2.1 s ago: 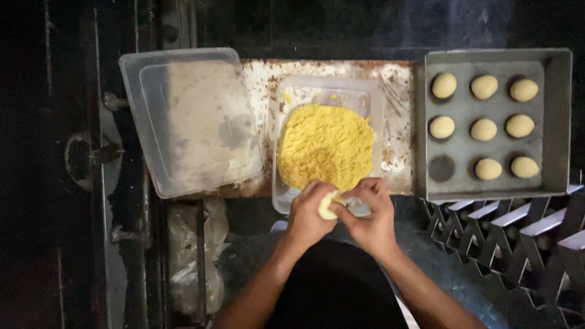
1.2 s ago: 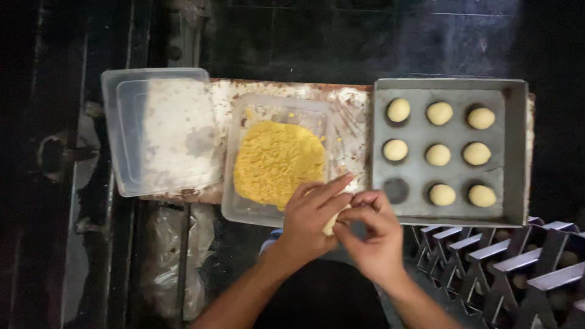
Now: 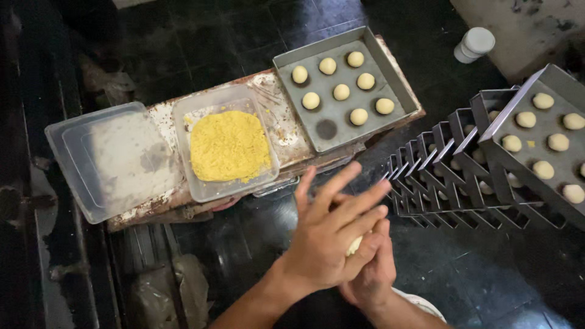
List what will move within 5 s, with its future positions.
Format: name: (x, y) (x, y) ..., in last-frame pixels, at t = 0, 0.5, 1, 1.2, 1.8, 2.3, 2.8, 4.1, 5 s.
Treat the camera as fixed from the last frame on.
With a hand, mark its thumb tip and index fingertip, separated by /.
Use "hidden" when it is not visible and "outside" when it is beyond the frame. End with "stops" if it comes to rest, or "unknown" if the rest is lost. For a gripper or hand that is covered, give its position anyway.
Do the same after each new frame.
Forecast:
pale dough ball: (354, 244) (503, 224) (452, 187) (384, 172) (327, 147) (332, 133) stops
pale dough ball: (311, 101) (311, 101) (311, 101) (311, 101) (311, 101) (347, 172) (324, 200) (231, 162) (306, 148)
left hand: (386, 233)/(387, 206) (529, 243)/(529, 233) (453, 184)/(433, 149) (362, 186)/(349, 180) (315, 198)/(312, 195) (340, 165)/(339, 174) (341, 196)/(324, 187) (248, 166)/(232, 152) (320, 144)/(300, 115)
right hand: (384, 226)/(345, 205) (526, 209)/(503, 207) (464, 169)/(452, 171) (380, 155)/(372, 160) (316, 133)/(316, 123) (350, 165)/(346, 170) (332, 184)/(334, 176) (240, 164)/(237, 158) (316, 152)/(317, 138)

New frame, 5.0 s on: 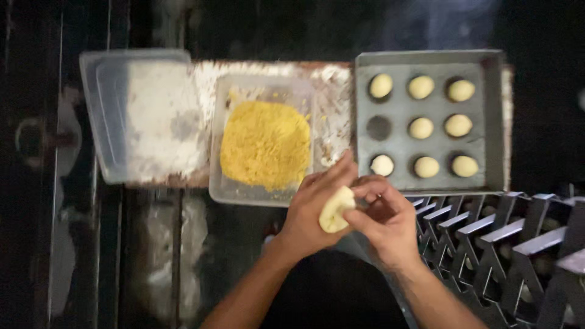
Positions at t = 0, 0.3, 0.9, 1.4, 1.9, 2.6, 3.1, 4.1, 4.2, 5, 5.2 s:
pale dough ball: (336, 210) (312, 266) outside outside outside (412, 206) (402, 179) (383, 130) stops
pale dough ball: (380, 86) (380, 86) (380, 86) (380, 86) (380, 86) (380, 86) (380, 86) (333, 250) (310, 243) (218, 181) (234, 169)
left hand: (356, 218)/(349, 171) (326, 265)/(333, 232) outside outside outside (377, 225)/(373, 205) (326, 199)/(324, 190) (350, 259)/(343, 238) (332, 248)/(319, 229) (236, 180)/(218, 167) (250, 172)/(238, 159)
right hand: (347, 218)/(357, 202) (316, 272)/(318, 269) outside outside outside (413, 190)/(403, 192) (370, 129)/(379, 111) (329, 263)/(339, 241) (335, 226)/(337, 219) (271, 167)/(272, 164) (264, 154)/(260, 149)

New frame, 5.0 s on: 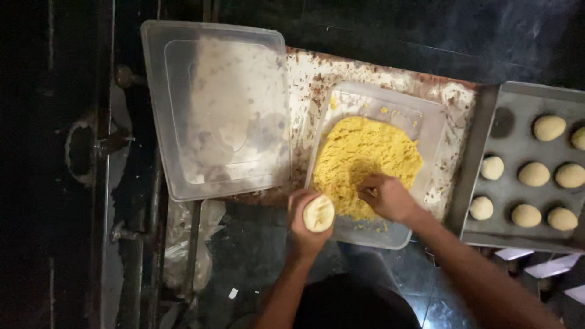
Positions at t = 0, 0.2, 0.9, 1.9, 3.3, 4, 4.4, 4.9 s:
pale dough ball: (318, 213) (340, 202) (436, 253) outside outside (575, 219) (519, 131) (519, 131)
left hand: (332, 209)/(318, 195) (359, 210)/(346, 191) (447, 268)/(443, 224) outside outside (516, 228)/(506, 207) (505, 218)/(498, 204) (527, 180)/(517, 161)
right hand: (360, 190)/(361, 186) (386, 195)/(379, 187) (438, 270)/(440, 262) outside outside (506, 153)/(507, 144) (535, 137)/(524, 114) (492, 151)/(496, 123)

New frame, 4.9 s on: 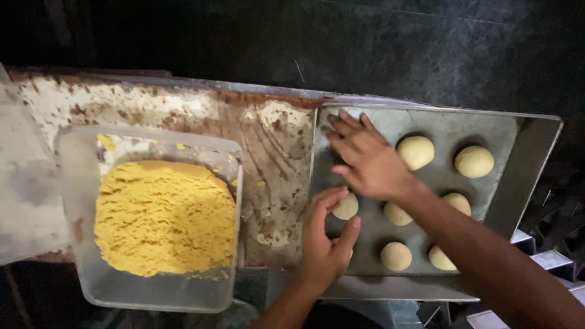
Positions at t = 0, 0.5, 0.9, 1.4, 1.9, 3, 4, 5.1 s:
pale dough ball: (416, 152) (371, 208) outside outside (116, 281) outside outside outside
left hand: (355, 219)/(344, 193) (342, 238)/(330, 214) outside outside (132, 285)/(109, 259) outside/(148, 326) outside outside
right hand: (340, 170)/(333, 137) (375, 220)/(399, 205) outside/(376, 322) outside (185, 246)/(176, 234) outside outside outside

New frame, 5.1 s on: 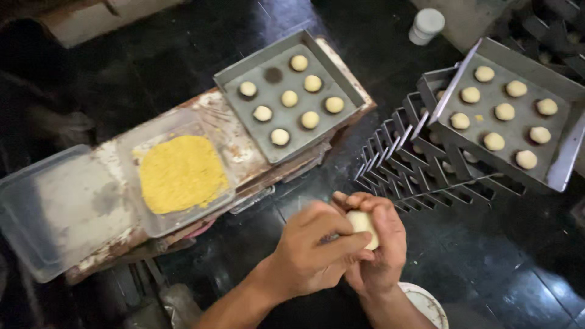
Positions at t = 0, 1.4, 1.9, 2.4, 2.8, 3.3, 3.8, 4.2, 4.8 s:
pale dough ball: (362, 229) hidden (281, 81) (300, 80) (280, 90) (277, 90) stops
left hand: (368, 257)/(374, 244) (276, 137)/(271, 133) stops
right hand: (388, 214)/(370, 205) (269, 97)/(257, 82) (280, 80)/(278, 71) (304, 70)/(296, 71) (279, 96)/(272, 82) (275, 104)/(265, 88) (274, 81)/(264, 78) (270, 100)/(258, 89) (293, 72)/(289, 62)

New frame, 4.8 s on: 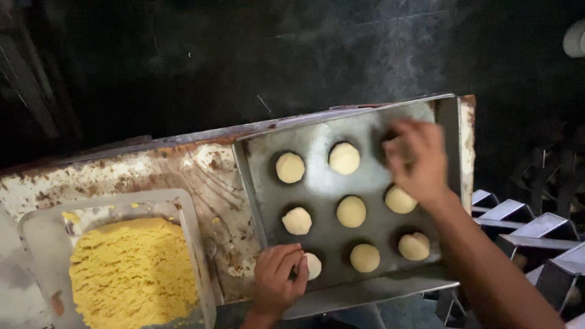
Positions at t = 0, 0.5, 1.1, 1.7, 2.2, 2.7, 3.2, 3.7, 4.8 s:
pale dough ball: (402, 151) outside outside (145, 299) (147, 311) (168, 312) outside outside outside
left hand: (305, 257)/(302, 251) outside outside (151, 297)/(113, 294) (160, 326)/(135, 303) outside/(138, 315) outside outside unknown
right hand: (390, 148)/(395, 125) outside outside (181, 273)/(165, 264) (138, 328)/(136, 320) (179, 305)/(180, 298) outside outside unknown

